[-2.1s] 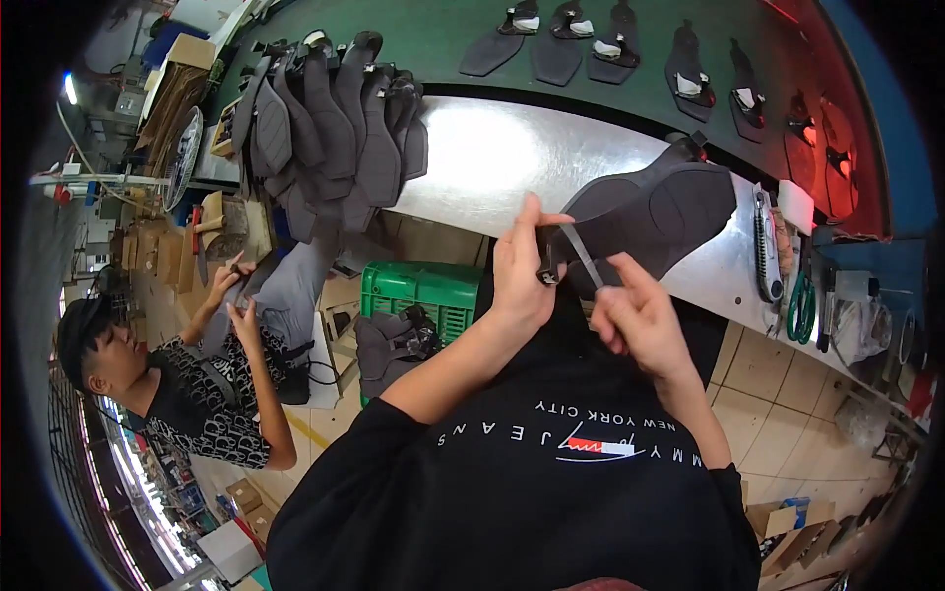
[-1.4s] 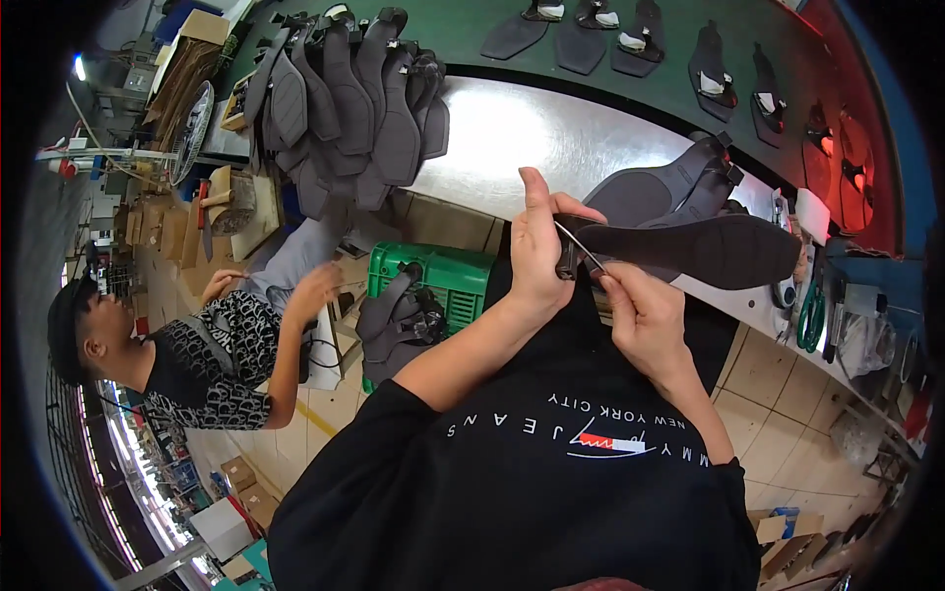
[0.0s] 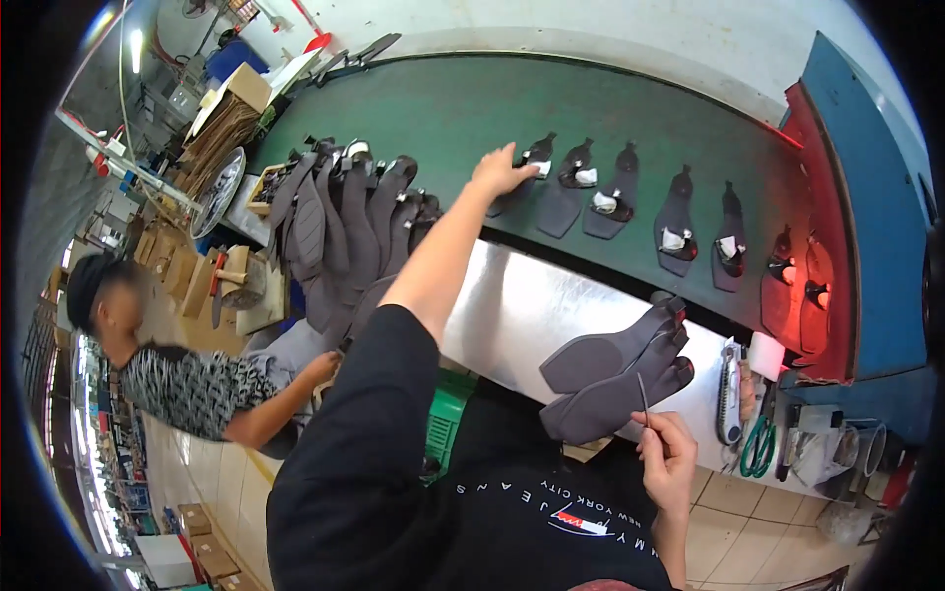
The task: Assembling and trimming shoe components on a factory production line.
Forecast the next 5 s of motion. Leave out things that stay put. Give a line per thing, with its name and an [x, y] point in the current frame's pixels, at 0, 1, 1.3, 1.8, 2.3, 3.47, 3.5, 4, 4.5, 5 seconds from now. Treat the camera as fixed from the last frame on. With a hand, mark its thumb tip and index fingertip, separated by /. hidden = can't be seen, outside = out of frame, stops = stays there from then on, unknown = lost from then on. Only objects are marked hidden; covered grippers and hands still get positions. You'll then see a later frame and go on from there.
metal file with wooden handle: [648, 420] [694, 400] stops
black shoe sole: [517, 177] [640, 433] [625, 469] [604, 462] [600, 467] [612, 477] [610, 477] [616, 473] [607, 472] [603, 466]
black shoe heel: [532, 167] [578, 415] [574, 429] [567, 427] [563, 433] [577, 449] [575, 449] [576, 443] [574, 439] [558, 439]
left hand: [539, 173]/[521, 153] [567, 420]/[579, 397] [559, 420]/[575, 395] [555, 429]/[570, 400] [552, 434]/[571, 408] [543, 440]/[576, 424] [543, 438]/[576, 421] [552, 442]/[580, 417] [553, 433]/[579, 411] [555, 413]/[580, 395]
right hand: [654, 428]/[643, 420] [678, 392]/[656, 380] [620, 477]/[652, 455] [593, 476]/[612, 439] [590, 477]/[604, 442] [582, 474]/[591, 446] [582, 473]/[590, 448] [579, 467]/[578, 455] [568, 472]/[577, 458] [566, 474]/[573, 462]

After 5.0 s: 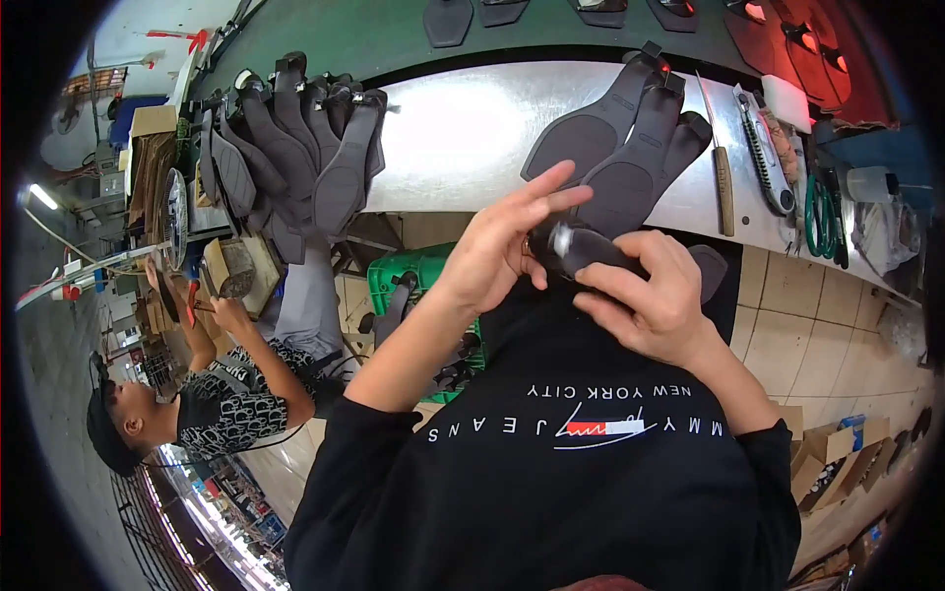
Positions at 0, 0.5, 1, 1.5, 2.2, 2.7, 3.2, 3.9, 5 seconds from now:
metal file with wooden handle: [719, 152] [719, 152] [719, 152] [732, 143] [574, 186] [583, 214] [538, 276] [536, 308] [607, 212]
black shoe sole: [635, 263] [650, 273] [640, 280] [532, 92] [569, 112] [606, 129] [636, 171] [476, 94] [472, 90]
black shoe heel: [558, 244] [570, 262] [565, 278] [480, 194] [518, 204] [516, 207] [504, 208] [537, 198] [563, 211]
left hand: [549, 217]/[576, 189] [574, 216]/[591, 242] [579, 259]/[583, 258] [463, 164]/[488, 151] [494, 155]/[515, 162] [432, 158]/[520, 177] [403, 169]/[502, 179] [464, 153]/[520, 166] [546, 207]/[534, 139]
right hand: [597, 294]/[597, 274] [605, 268]/[622, 268] [607, 277]/[615, 273] [736, 152]/[739, 111] [575, 211]/[566, 168] [572, 226]/[554, 206] [554, 278]/[540, 272] [552, 302]/[548, 291] [607, 205]/[574, 181]

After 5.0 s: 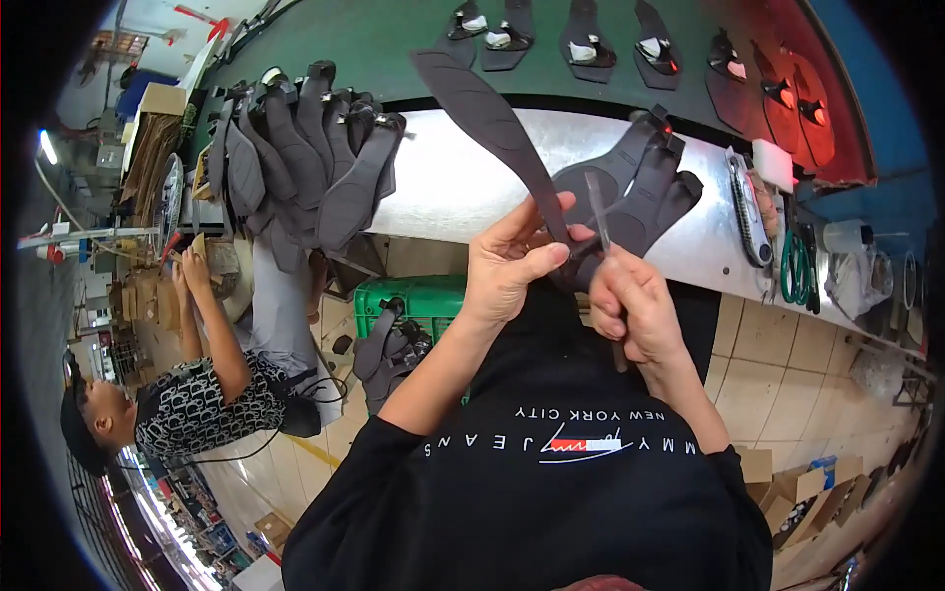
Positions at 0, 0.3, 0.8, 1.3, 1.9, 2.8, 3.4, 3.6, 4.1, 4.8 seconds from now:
metal file with wooden handle: [608, 263] [695, 262] [705, 246] [719, 251] [713, 197] [722, 209] stops
black shoe sole: [502, 136] [417, 122] [341, 202] [420, 162] [421, 150] stops
black shoe heel: [569, 259] [447, 223] [384, 133] [412, 225] [408, 222] stops
black shoe sole: [458, 38] [458, 38] [458, 38] [458, 38] [453, 48] [704, 216] [633, 280] [633, 282] [634, 290] [635, 307]
black shoe heel: [470, 24] [470, 24] [470, 24] [470, 24] [462, 36] [595, 211] [582, 255] [582, 255] [581, 258] [588, 283]
left hand: [558, 254]/[553, 190] [432, 207]/[437, 161] [379, 154]/[384, 144] [409, 200]/[406, 189] [470, 42]/[451, 33] [581, 217]/[600, 188] [567, 259]/[576, 220] [572, 265]/[580, 226] [569, 267]/[579, 228] [563, 293]/[588, 253]
right hand: [612, 256]/[582, 232] [706, 230]/[681, 198] [719, 223]/[694, 205] [737, 227]/[716, 206] [716, 202]/[717, 172] [697, 241]/[722, 217] [631, 314]/[643, 254] [629, 317]/[637, 259] [630, 317]/[634, 261] [621, 322]/[629, 271]

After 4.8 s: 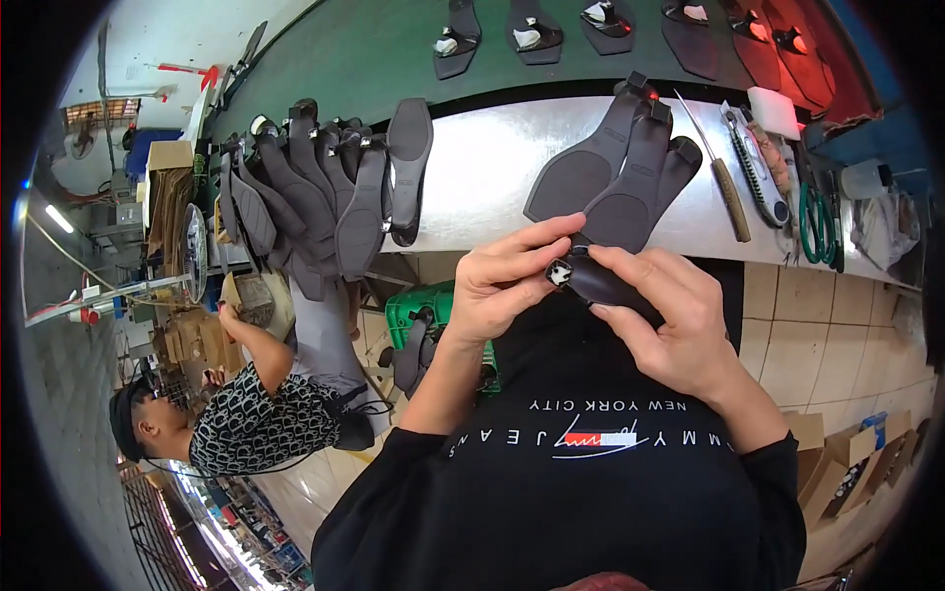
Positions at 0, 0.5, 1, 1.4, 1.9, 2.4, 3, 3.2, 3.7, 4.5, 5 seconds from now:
metal file with wooden handle: [718, 165] [718, 165] [718, 165] [718, 165] [718, 165] [718, 165] [718, 163] [713, 157] [583, 280] [595, 265] [567, 284]
black shoe sole: [628, 288] [636, 278] [640, 290] [638, 291] [643, 295] [649, 305] [580, 210] [565, 185] [607, 157] [635, 215] [641, 205]
black shoe heel: [569, 272] [585, 259] [581, 261] [585, 259] [572, 288] [578, 301] [488, 256] [494, 253] [534, 259] [525, 261] [510, 262]
left hand: [552, 284]/[567, 240] [556, 276]/[584, 230] [568, 278]/[581, 235] [570, 271]/[585, 229] [556, 257]/[586, 246] [581, 278]/[598, 276] [485, 235]/[496, 218] [482, 230]/[495, 212] [525, 213]/[541, 218] [475, 202]/[546, 225] [451, 199]/[525, 220]
right hand: [612, 306]/[606, 253] [611, 293]/[611, 243] [605, 315]/[599, 287] [604, 306]/[603, 284] [607, 295]/[621, 279] [612, 295]/[630, 293] [716, 183]/[717, 157] [719, 176]/[718, 141] [593, 283]/[577, 232] [593, 269]/[570, 249] [578, 296]/[570, 291]

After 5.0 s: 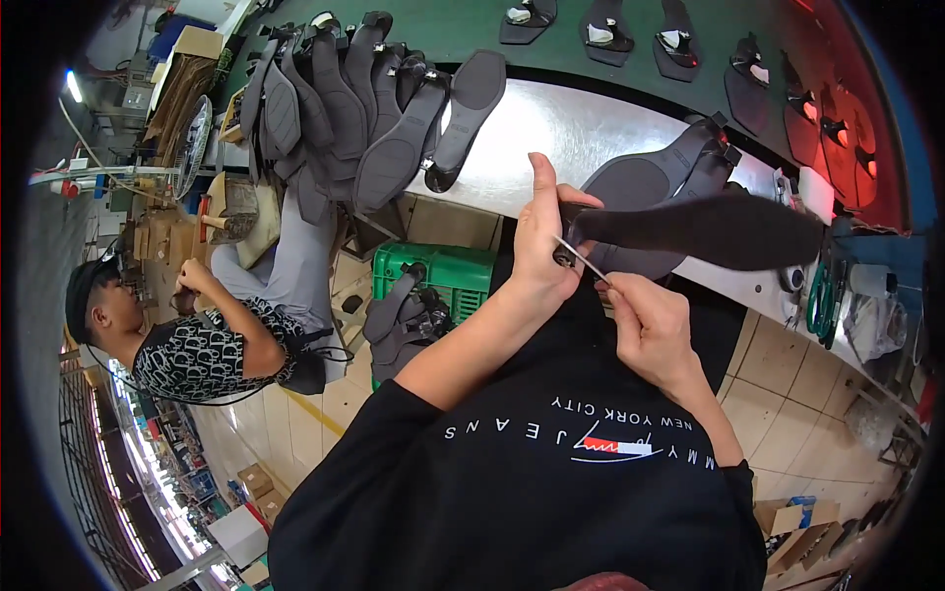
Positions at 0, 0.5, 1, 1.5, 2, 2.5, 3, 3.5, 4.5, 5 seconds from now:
metal file with wooden handle: [608, 281] [609, 267] [664, 263] [755, 220] [758, 226] [761, 234] stops
black shoe sole: [694, 230] [587, 116] [499, 120] [508, 122] stops
black shoe heel: [570, 241] [584, 239] [474, 190] stops
black shoe sole: [527, 16] [527, 16] [527, 16] [528, 5] [696, 196] [678, 274] [660, 284] [658, 288] [676, 313] [677, 312]
black shoe heel: [524, 15] [524, 15] [524, 15] [516, 20] [623, 105] [623, 220] [615, 248] [614, 253] [614, 273] [617, 276]
left hand: [520, 159]/[585, 206] [530, 163]/[584, 188] [448, 152]/[452, 149] [529, 17]/[491, 7] [620, 104]/[609, 87] [604, 212]/[620, 188] [602, 240]/[619, 217] [609, 260]/[624, 224] [593, 278]/[621, 250] [595, 280]/[628, 250]
right hand: [615, 295]/[609, 288] [613, 285]/[618, 289] [666, 272]/[662, 280] [757, 236]/[764, 210] [781, 234]/[762, 180] [685, 298]/[723, 282] [666, 318]/[681, 266] [662, 321]/[675, 270] [660, 319]/[674, 272] [649, 316]/[660, 270]

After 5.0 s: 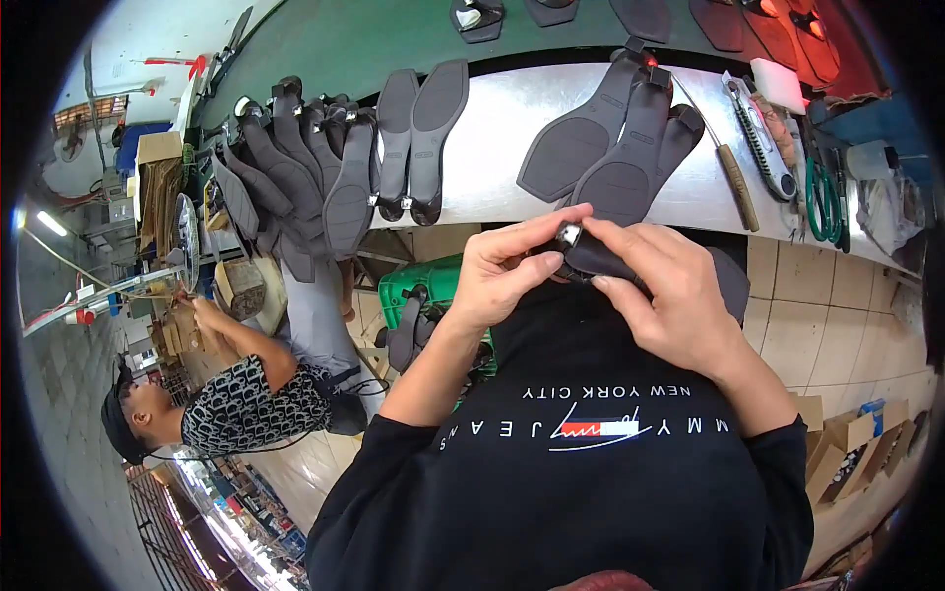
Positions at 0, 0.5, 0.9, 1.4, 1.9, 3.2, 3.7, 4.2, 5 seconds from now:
metal file with wooden handle: [722, 151] [722, 151] [722, 151] [722, 151] [722, 151] [659, 202] [598, 233] [591, 255] [567, 253]
black shoe sole: [650, 266] [652, 261] [645, 265] [655, 277] [669, 283] [541, 116] [595, 141] [607, 174] [446, 144]
black shoe heel: [571, 248] [571, 244] [575, 242] [565, 266] [574, 281] [505, 225] [527, 251] [501, 247] [520, 237]
left hand: [551, 260]/[572, 218] [560, 257]/[575, 213] [562, 252]/[576, 212] [554, 253]/[583, 225] [573, 266]/[595, 251] [499, 187]/[517, 179] [516, 191]/[539, 204] [430, 202]/[528, 209] [476, 166]/[508, 213]
right hand: [612, 282]/[605, 231] [614, 287]/[605, 263] [604, 294]/[606, 271] [619, 275]/[629, 267] [618, 281]/[628, 279] [666, 210]/[649, 166] [603, 249]/[586, 217] [594, 262]/[570, 241] [573, 262]/[586, 266]

